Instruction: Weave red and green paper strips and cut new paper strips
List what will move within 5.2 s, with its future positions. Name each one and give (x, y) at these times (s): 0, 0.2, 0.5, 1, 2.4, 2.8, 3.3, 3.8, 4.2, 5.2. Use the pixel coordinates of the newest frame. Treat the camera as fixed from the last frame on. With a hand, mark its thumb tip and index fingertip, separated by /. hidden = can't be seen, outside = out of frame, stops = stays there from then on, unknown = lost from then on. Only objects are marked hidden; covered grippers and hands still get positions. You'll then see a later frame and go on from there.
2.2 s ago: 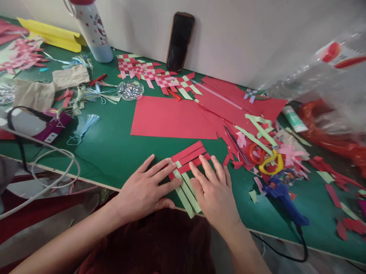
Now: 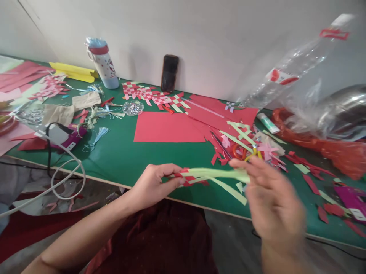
woven red and green paper strips: (197, 177) (191, 178) (188, 179) (182, 180) (183, 179) (178, 180) (167, 179) stops
blue hot glue gun: (262, 184) (262, 184) (262, 184) (262, 184) (262, 184) (262, 184) (262, 184) (262, 184) (266, 187) (231, 174)
left hand: (184, 178)/(186, 180) (186, 177)/(182, 179) (185, 177)/(182, 180) (179, 170)/(175, 178) (178, 175)/(179, 178) (180, 176)/(179, 177) (167, 167)/(168, 170) (168, 166)/(172, 166) (168, 167)/(170, 169) (163, 166)/(169, 169)
right hand: (244, 182)/(247, 158) (255, 178)/(230, 163) (194, 182)/(193, 187) (187, 185)/(187, 192) (189, 169)/(182, 164) (190, 170)/(187, 172) (246, 189)/(246, 181) (264, 198)/(272, 184) (267, 192)/(271, 181) (221, 186)/(217, 185)

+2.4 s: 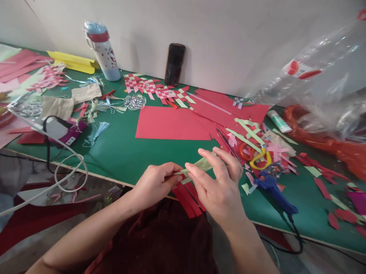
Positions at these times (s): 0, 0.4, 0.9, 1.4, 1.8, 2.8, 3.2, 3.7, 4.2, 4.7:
woven red and green paper strips: (186, 180) (182, 181) (170, 178) (169, 179) (170, 180) (171, 178) (169, 174) stops
blue hot glue gun: (273, 189) (273, 189) (273, 189) (273, 189) (275, 189) (240, 176) (208, 169) (208, 170) (209, 171) (208, 174)
left hand: (181, 176)/(182, 178) (184, 176)/(183, 178) (170, 165)/(171, 169) (171, 165)/(175, 164) (170, 166)/(173, 168) (165, 164)/(172, 168) stops
right hand: (194, 170)/(187, 164) (194, 171)/(192, 173) (254, 193)/(255, 184) (272, 202)/(281, 188) (275, 196)/(280, 184) (227, 188)/(223, 187) (205, 180)/(204, 178) (203, 180)/(202, 178) (203, 177)/(203, 178) (202, 181)/(201, 177)

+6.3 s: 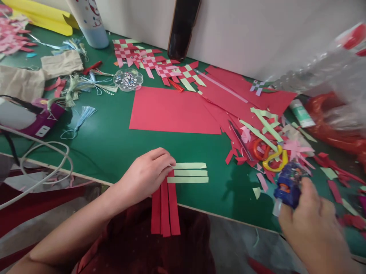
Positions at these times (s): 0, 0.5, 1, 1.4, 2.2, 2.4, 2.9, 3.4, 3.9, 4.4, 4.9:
woven red and green paper strips: (170, 181) (170, 181) (170, 181) (171, 180) (170, 181) (171, 182) (166, 200) (181, 199) (195, 210) (198, 210) (186, 191)
blue hot glue gun: (289, 185) (283, 199) stops
left hand: (167, 164)/(172, 168) (162, 193)/(170, 175) (166, 201)/(172, 171) (166, 198)/(172, 172) (148, 194)/(167, 178) (149, 190)/(168, 176) (147, 197)/(168, 192) (171, 197)/(175, 201) (192, 213)/(191, 219) (197, 220)/(197, 215) (184, 201)/(185, 197)
right hand: (274, 192)/(304, 176) (204, 191)/(203, 173) (179, 179)/(176, 165) (198, 173)/(191, 162) (210, 203)/(208, 189) (188, 198)/(187, 184) (188, 208)/(181, 212) unknown

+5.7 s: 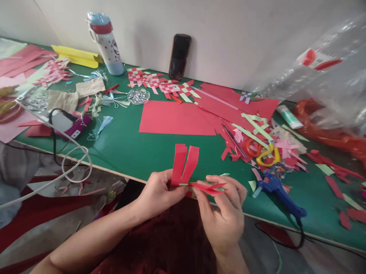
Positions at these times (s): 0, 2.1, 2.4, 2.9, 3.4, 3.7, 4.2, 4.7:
woven red and green paper strips: (189, 180) (195, 183) (198, 184) (190, 198) (189, 200) (188, 196) (194, 192) (188, 186)
left hand: (188, 188)/(190, 186) (188, 184)/(185, 184) (188, 186)/(184, 187) (185, 195)/(185, 197) (185, 196)/(185, 193) (183, 192)/(184, 192) (189, 190)/(181, 200) (184, 186)/(178, 188)
right hand: (199, 186)/(199, 186) (204, 190)/(198, 192) (202, 191)/(198, 188) (202, 194)/(198, 190) (203, 196)/(191, 197) (205, 198)/(196, 190) (196, 191)/(190, 188) (198, 179)/(192, 181)

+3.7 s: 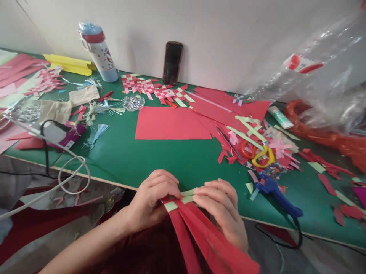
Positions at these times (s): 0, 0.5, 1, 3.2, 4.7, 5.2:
woven red and green paper strips: (186, 205) (192, 201) (185, 195) (185, 128) (164, 153) (163, 152)
blue hot glue gun: (276, 192) (276, 192) (276, 192) (329, 193) (289, 181) (289, 181)
scissors with red and yellow handles: (255, 152) (255, 152) (255, 152) (255, 152) (255, 154) (286, 152)
left hand: (180, 201)/(181, 201) (186, 199)/(179, 209) (181, 195)/(176, 196) (176, 132)/(179, 130) (155, 156)/(156, 131) (155, 155)/(156, 133)
right hand: (203, 206)/(193, 199) (194, 200)/(187, 196) (195, 186)/(189, 188) (313, 204)/(330, 191) (250, 148)/(260, 152) (279, 150)/(298, 143)

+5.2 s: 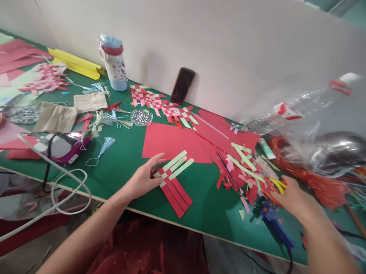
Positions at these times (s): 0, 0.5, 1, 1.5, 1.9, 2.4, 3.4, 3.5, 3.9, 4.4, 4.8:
woven red and green paper strips: (170, 177) (176, 174) (190, 162) (192, 163) (199, 167) (182, 143) (184, 147) (184, 147) (183, 147) (181, 144) (182, 144)
scissors with red and yellow handles: (271, 185) (258, 175) (238, 160) (228, 160) (237, 163) (214, 170) (198, 169) (198, 169) (198, 167) stops
left hand: (163, 180)/(164, 155) (174, 170)/(170, 159) (190, 157)/(184, 142) (195, 159)/(192, 146) (199, 166)/(198, 160) (185, 140)/(182, 139) (185, 143)/(181, 140) (184, 142)/(180, 140) (184, 142)/(179, 140) (183, 141)/(177, 140) (183, 142)/(181, 139)

